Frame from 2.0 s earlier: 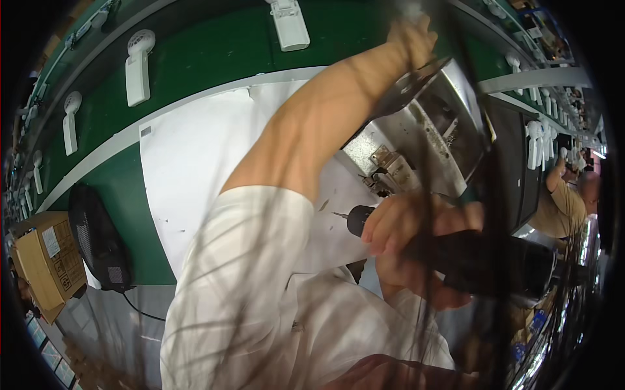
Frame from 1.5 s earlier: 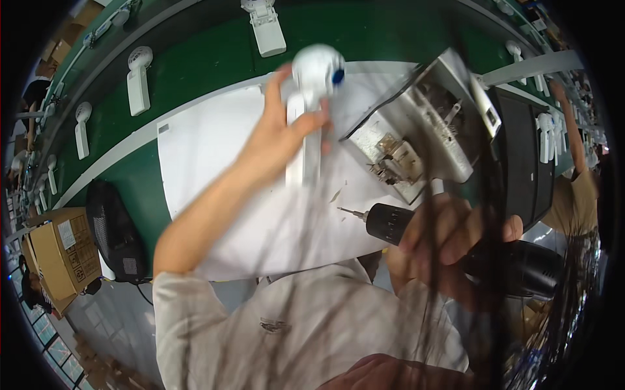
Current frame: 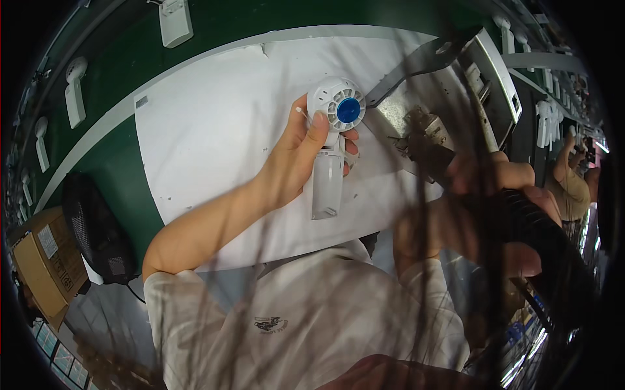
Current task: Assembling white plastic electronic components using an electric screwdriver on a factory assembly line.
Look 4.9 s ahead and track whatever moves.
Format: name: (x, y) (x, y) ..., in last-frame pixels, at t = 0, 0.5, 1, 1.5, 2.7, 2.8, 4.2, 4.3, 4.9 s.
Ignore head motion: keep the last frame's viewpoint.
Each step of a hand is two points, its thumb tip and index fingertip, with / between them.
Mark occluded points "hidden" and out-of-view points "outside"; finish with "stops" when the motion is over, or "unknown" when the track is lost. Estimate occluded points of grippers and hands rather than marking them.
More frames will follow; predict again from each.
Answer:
black electric screwdriver: (503, 214) (449, 181) (465, 179) (514, 209) (534, 194) (525, 178) (517, 157) (508, 141) (505, 120)
white handheld fan: (332, 144) (330, 147) (323, 146) outside outside stops
white handheld fan: hidden hidden (493, 26) (493, 26) (431, 119) (427, 127) (427, 115) stops
left hand: (322, 110)/(332, 102) (318, 107)/(335, 102) (316, 100)/(327, 98) outside (399, 91)/(380, 82) (400, 100)/(396, 97) (415, 91)/(421, 96) (412, 88)/(419, 95) (414, 90)/(417, 86)
right hand: (532, 298)/(549, 209) (465, 264)/(471, 134) (495, 253)/(477, 123) (536, 271)/(538, 174) (556, 236)/(552, 176) (547, 218)/(536, 154) (549, 198)/(537, 131) (541, 182)/(523, 121) (497, 136)/(478, 93)

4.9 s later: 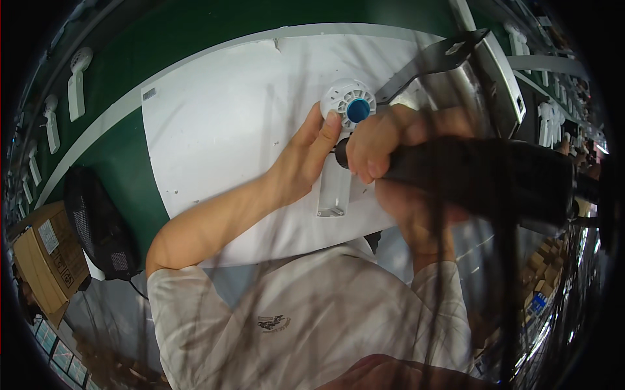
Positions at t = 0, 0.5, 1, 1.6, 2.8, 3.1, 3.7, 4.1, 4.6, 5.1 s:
black electric screwdriver: (459, 174) (537, 223) (527, 202) (527, 188) (542, 192) (527, 181) (502, 143) (511, 158) (541, 191) (546, 186)
white handheld fan: (340, 146) outside (104, 56) stops
white handheld fan: (461, 13) (461, 13) outside (405, 129) (411, 130) (414, 129) (406, 131) (409, 130) (418, 131) outside
left hand: (332, 115)/(351, 101) outside (468, 25)/(456, 4) (406, 104)/(403, 99) (409, 101)/(414, 102) (414, 102)/(415, 101) (402, 99)/(409, 102) (405, 96)/(410, 96) (414, 98)/(421, 102) outside
right hand: (432, 208)/(411, 119) (525, 265)/(553, 185) (535, 252)/(539, 179) (543, 233)/(538, 166) (557, 238)/(559, 168) (553, 225)/(545, 153) (502, 164)/(466, 101) (509, 177)/(484, 119) (559, 241)/(562, 169) (550, 226)/(547, 161)

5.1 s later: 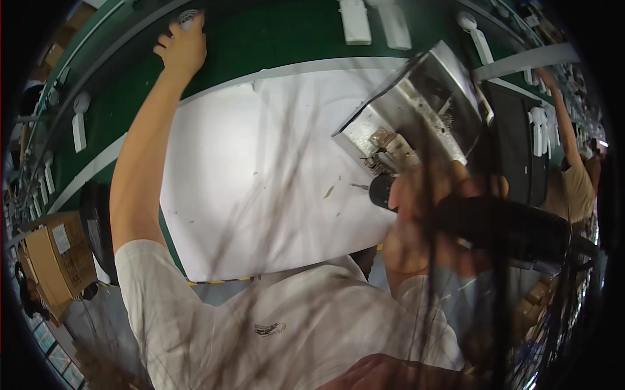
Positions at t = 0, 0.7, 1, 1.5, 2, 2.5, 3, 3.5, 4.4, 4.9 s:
black electric screwdriver: (471, 219) (464, 230) (423, 202) (458, 206) (479, 196) (464, 169) (462, 145) (517, 171) (474, 123) (534, 159)
white handheld fan: (186, 34) (163, 60) stops
white handheld fan: (354, 19) (333, 117) (313, 156) (228, 29) (235, 41) stops
white handheld fan: (393, 24) (393, 24) (393, 24) (393, 24) (340, 25) (370, 142) (385, 137) (419, 136) (413, 126) (423, 33)
left hand: (192, 36)/(189, 12) (327, 119)/(332, 101) (307, 128)/(335, 138) (237, 26)/(237, 4) (322, 10)/(306, 1) (356, 119)/(369, 120) (376, 114)/(386, 113) (400, 114)/(408, 121) (397, 109)/(408, 114) (371, 18)/outside
right hand: (480, 280)/(473, 181) (494, 290)/(486, 204) (468, 253)/(447, 161) (485, 268)/(473, 179) (503, 258)/(493, 179) (493, 210)/(465, 143) (489, 175)/(452, 121) (538, 215)/(536, 150) (489, 144)/(453, 105) (536, 178)/(537, 137)

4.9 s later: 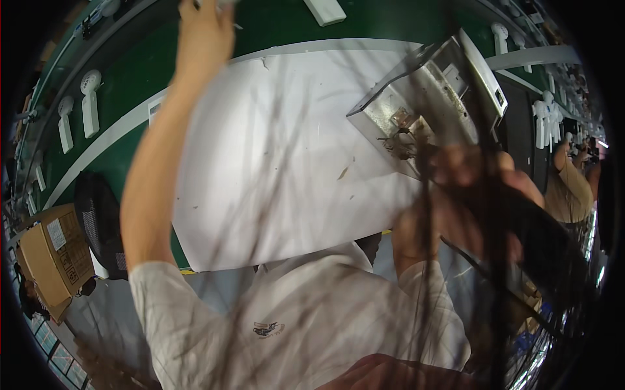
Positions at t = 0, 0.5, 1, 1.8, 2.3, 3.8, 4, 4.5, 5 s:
black electric screwdriver: (500, 213) (516, 204) (469, 167) (446, 143) (461, 171) (501, 189) (498, 177) (475, 175) (476, 188)
white handheld fan: (221, 12) (137, 39) (137, 39) (137, 39) (137, 39) (137, 39) (137, 39) hidden hidden
white handheld fan: (324, 10) (282, 0) (346, 136) (348, 136) (350, 139) (167, 32) stops
white handheld fan: hidden hidden (489, 41) (489, 41) (489, 41) (431, 3) (407, 5) (352, 128) (340, 110)
left hand: (228, 6)/outside outside (345, 111)/(352, 104) (353, 114)/(355, 101) (344, 109)/(359, 110) (448, 17)/(443, 7) outside (356, 114)/(351, 101) (340, 94)/(328, 65)
right hand: (493, 255)/(518, 163) (514, 265)/(511, 179) (500, 216)/(476, 133) (475, 191)/(454, 116) (487, 228)/(474, 132) (509, 253)/(505, 163) (518, 222)/(514, 142) (499, 235)/(496, 143) (502, 246)/(505, 166)

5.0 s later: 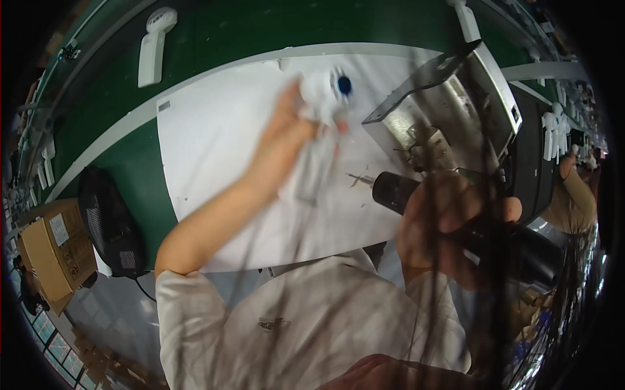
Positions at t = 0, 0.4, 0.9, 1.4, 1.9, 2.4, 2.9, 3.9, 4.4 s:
black electric screwdriver: (469, 232) (505, 240) (526, 236) (523, 208) (492, 166) (506, 147) (526, 169) (551, 154) (549, 170)
white handheld fan: (317, 135) (239, 8) stops
white handheld fan: (466, 19) (466, 19) outside (412, 150) (399, 142) (419, 138) (432, 135) (467, 124) (408, 4)
left hand: (319, 116)/(310, 81) outside (435, 10)/outside (393, 121)/(393, 116) (392, 116)/(399, 114) (405, 115)/(407, 110) (416, 111)/(422, 114) (459, 106)/(442, 93) (443, 16)/(448, 0)
right hand: (492, 297)/(506, 207) (501, 307)/(522, 225) (523, 290)/(537, 217) (542, 260)/(547, 192) (526, 200)/(504, 132) (502, 177)/(481, 123) (554, 211)/(537, 141) (560, 185)/(546, 143) (554, 202)/(549, 156)

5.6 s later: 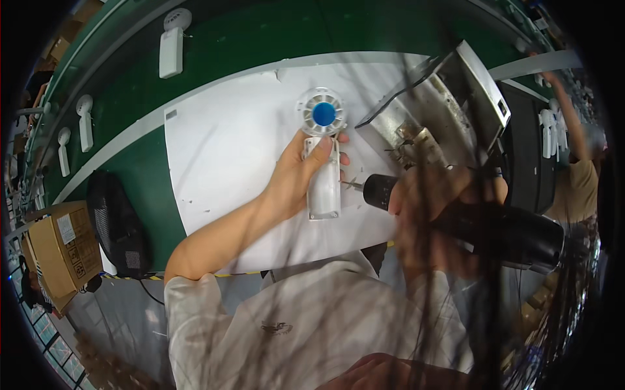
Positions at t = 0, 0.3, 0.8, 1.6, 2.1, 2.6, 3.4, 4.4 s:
black electric screwdriver: (464, 222) (461, 194) (450, 163) (484, 190) (461, 165) (553, 244) (506, 128) (573, 268)
white handheld fan: (323, 153) (345, 151) (353, 139) (378, 138) (365, 143) (375, 54) hidden (146, 9)
white handheld fan: hidden hidden hidden hidden hidden hidden (550, 130) (411, 130)
left hand: (325, 134)/(333, 130) (343, 137)/(355, 141) (355, 130)/(367, 128) (356, 121)/(379, 133) (351, 126)/(373, 136) (349, 42)/(324, 11) (555, 151)/(554, 136) (445, 129)/(428, 97)
right hand: (486, 280)/(476, 192) (481, 235)/(465, 165) (463, 195)/(431, 133) (509, 248)/(496, 149) (431, 196)/(428, 138) (553, 281)/(551, 223) (501, 300)/(493, 286) (562, 315)/(581, 242)

